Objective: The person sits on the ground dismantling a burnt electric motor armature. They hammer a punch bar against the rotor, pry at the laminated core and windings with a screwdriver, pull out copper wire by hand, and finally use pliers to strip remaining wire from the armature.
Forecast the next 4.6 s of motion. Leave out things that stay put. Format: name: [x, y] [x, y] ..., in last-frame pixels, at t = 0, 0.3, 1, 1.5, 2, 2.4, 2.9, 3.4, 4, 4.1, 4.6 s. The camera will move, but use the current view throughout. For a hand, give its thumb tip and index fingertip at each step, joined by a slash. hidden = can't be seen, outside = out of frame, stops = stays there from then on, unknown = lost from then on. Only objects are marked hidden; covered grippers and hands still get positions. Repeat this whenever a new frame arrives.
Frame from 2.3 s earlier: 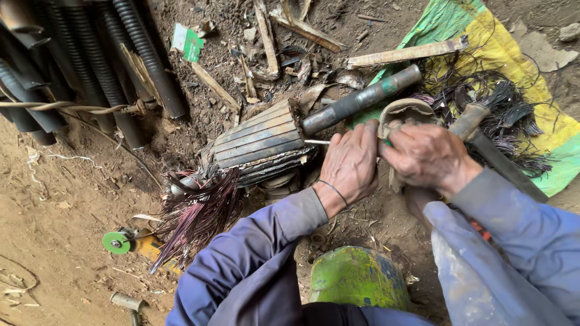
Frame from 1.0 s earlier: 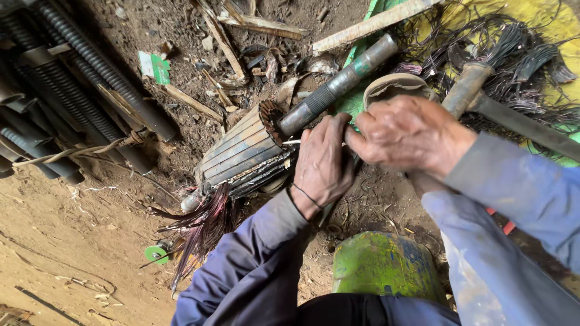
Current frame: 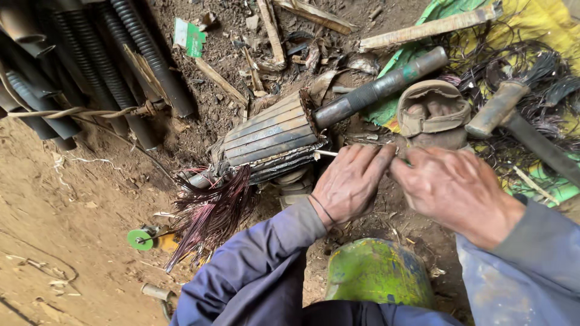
green-handled screwdriver: [385, 163] [387, 169] [381, 146] [382, 135] [379, 119] [381, 154] [374, 147] [329, 139] [393, 146] [411, 144] [388, 141]
left hand: [370, 184]/[387, 145] [370, 177]/[386, 148] [372, 163]/[381, 123] [379, 150]/[386, 115] [378, 144]/[377, 103] [363, 179]/[374, 146] [274, 187]/[271, 182] [275, 189]/[270, 183] [245, 179]/[242, 159] [247, 180]/[240, 163] [245, 190]/[231, 145]
right hand: [408, 179]/[407, 170] [401, 184]/[394, 158] [410, 159]/[387, 147] [412, 138]/[388, 129] [410, 123]/[391, 122] [412, 170]/[391, 155] [400, 156]/[383, 146] [370, 139]/[352, 131] [420, 166]/[414, 146] [433, 166]/[428, 144] [415, 161]/[403, 136]

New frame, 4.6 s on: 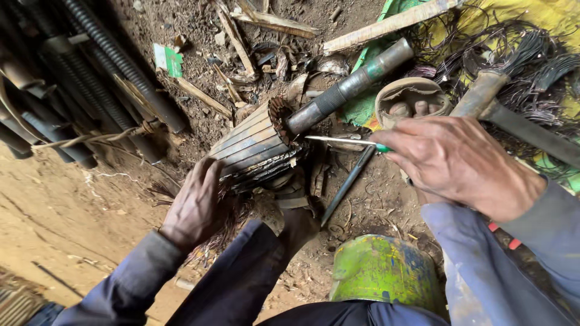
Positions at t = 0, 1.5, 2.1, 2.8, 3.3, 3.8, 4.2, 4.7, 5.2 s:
green-handled screwdriver: [364, 143] [359, 97] [373, 122] [370, 115] [374, 117] [375, 126] [405, 136] [374, 135] [372, 129]
left hand: [238, 197]/[221, 155] [364, 129]/[354, 90] [380, 128]/[377, 120] [385, 115]/[376, 110] [380, 118]/[378, 116] [390, 135]/[374, 129] [414, 149]/[413, 128] [386, 141]/[381, 125] [383, 133]/[376, 128]
right hand: [394, 162]/[379, 137] [395, 49]/[389, 62] [397, 113]/[399, 112] [391, 90]/[403, 97] [392, 98]/[401, 101] [381, 111]/[391, 110] [429, 136]/[435, 126] [402, 124]/[407, 124] [393, 111]/[395, 114]

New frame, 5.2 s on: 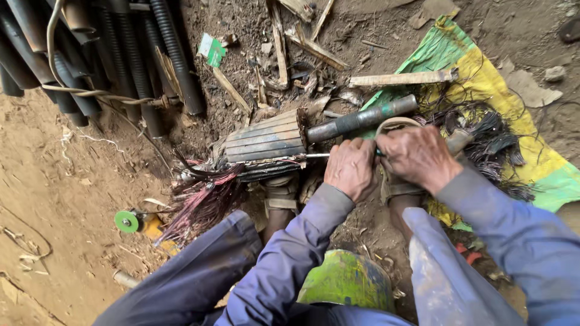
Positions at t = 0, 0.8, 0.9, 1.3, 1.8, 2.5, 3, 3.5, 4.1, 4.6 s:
green-handled screwdriver: [367, 153] [356, 174] [360, 169] [372, 164] [365, 156] [360, 162] [351, 150] [353, 156] [312, 181] [464, 142]
left hand: [375, 158]/[370, 153] [357, 176]/[354, 169] [361, 177]/[357, 168] [376, 170]/[372, 162] [373, 166]/[373, 155] [371, 164]/[372, 133] [278, 116]/[271, 106] [371, 164]/[367, 130] [341, 182]/[333, 164] [301, 156]/[296, 151]
right hand: [387, 143]/[387, 146] [371, 166]/[376, 169] [375, 162]/[377, 167] [391, 161]/[390, 164] [385, 158]/[392, 156] [382, 154]/[386, 159] [384, 147]/[389, 151] [379, 157]/[385, 153] [366, 140]/[378, 143] [462, 162]/[471, 173]

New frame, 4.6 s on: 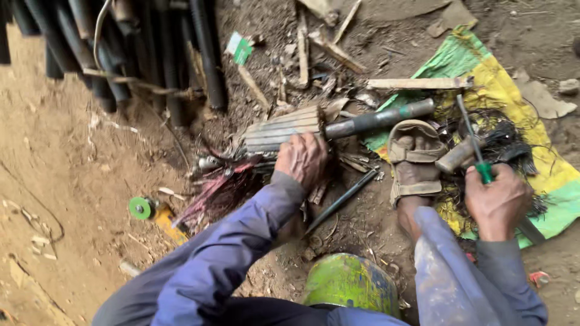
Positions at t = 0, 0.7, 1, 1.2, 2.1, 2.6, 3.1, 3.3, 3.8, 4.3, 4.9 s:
green-handled screwdriver: [476, 149] [508, 146] [497, 146] stops
left hand: [313, 154]/[309, 149] [261, 176]/[271, 157] [299, 172]/[281, 168] [290, 158]/[279, 160] [268, 167]/[253, 155] [260, 166]/[260, 158] [251, 172]/[258, 156] [264, 163]/[257, 156] [289, 169]/[299, 153] [289, 174]/[313, 150] [293, 170]/[316, 150]
right hand: [473, 173]/[482, 184] [506, 182]/[518, 179] [450, 169]/[456, 171] [434, 167]/[439, 169] [384, 172]/[390, 163] [294, 178]/[280, 126] [330, 152]/[336, 132] [335, 165]/[335, 147] [325, 171]/[322, 151] [339, 180]/[318, 155] [339, 162]/[339, 155]

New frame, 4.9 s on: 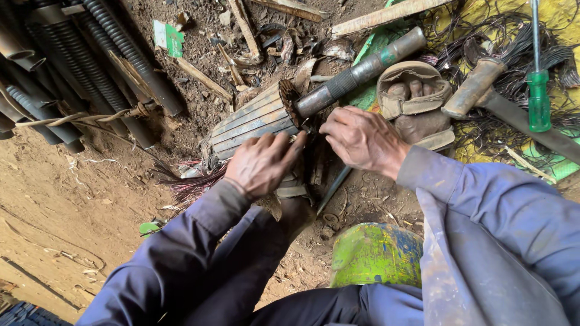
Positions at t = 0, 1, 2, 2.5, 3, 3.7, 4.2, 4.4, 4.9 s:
motor armature with copper windings: [265, 122] [265, 120] [269, 123] [271, 123] [273, 122] [281, 121] [280, 122] [280, 123] [281, 117]
pale insulation strip: hidden hidden [289, 143] [289, 143] [289, 143] [290, 144] [284, 137] [288, 137] [293, 162]
left hand: [282, 161]/[300, 131] [288, 158]/[298, 141] [267, 175]/[270, 161] [234, 167]/[239, 163] [233, 175]/[232, 167] [253, 159]/[249, 160] [257, 157]/[251, 162] [268, 168]/[263, 168] [255, 158]/[250, 150]
right hand: [329, 139]/[326, 130] [432, 107]/[436, 103] [389, 135]/[390, 125] [387, 135]/[386, 125] [336, 145]/[336, 136] [314, 141]/[311, 130] [321, 149]/[300, 135] [323, 150]/[302, 135] [330, 150]/[304, 132]

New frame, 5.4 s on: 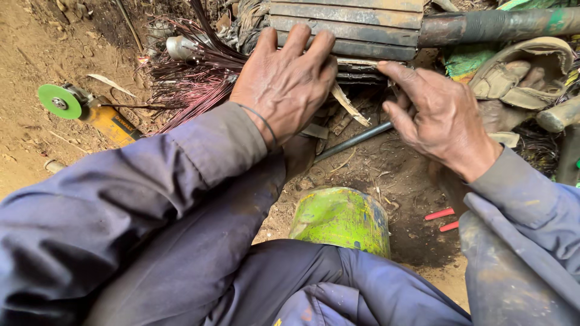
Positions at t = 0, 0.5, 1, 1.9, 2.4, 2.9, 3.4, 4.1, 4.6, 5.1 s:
motor armature with copper windings: [361, 32] [359, 30] [357, 29] [355, 29] [355, 29] [353, 29] [351, 28] [339, 23] [328, 21] [331, 23]
pale insulation strip: [347, 104] [361, 97] [359, 91] [363, 91] [369, 88] [381, 85] [391, 72] [404, 91] hidden hidden
left hand: [316, 89]/[318, 68] [320, 83]/[318, 66] [323, 71]/[318, 61] [338, 75]/[334, 61] [345, 81]/[343, 65] [362, 88]/[363, 74] [375, 84]/[385, 67] [360, 89]/[363, 79] [350, 91]/[340, 87] [342, 83]/[357, 75]
right hand: [389, 104]/[383, 64] [395, 69]/[400, 60] [400, 73]/[389, 66] [398, 67]/[405, 67] [393, 69]/[405, 74] [392, 70]/[407, 71] [393, 83]/[393, 72] [423, 94]/[409, 83] [562, 126]/[567, 114] [558, 135]/[563, 126]

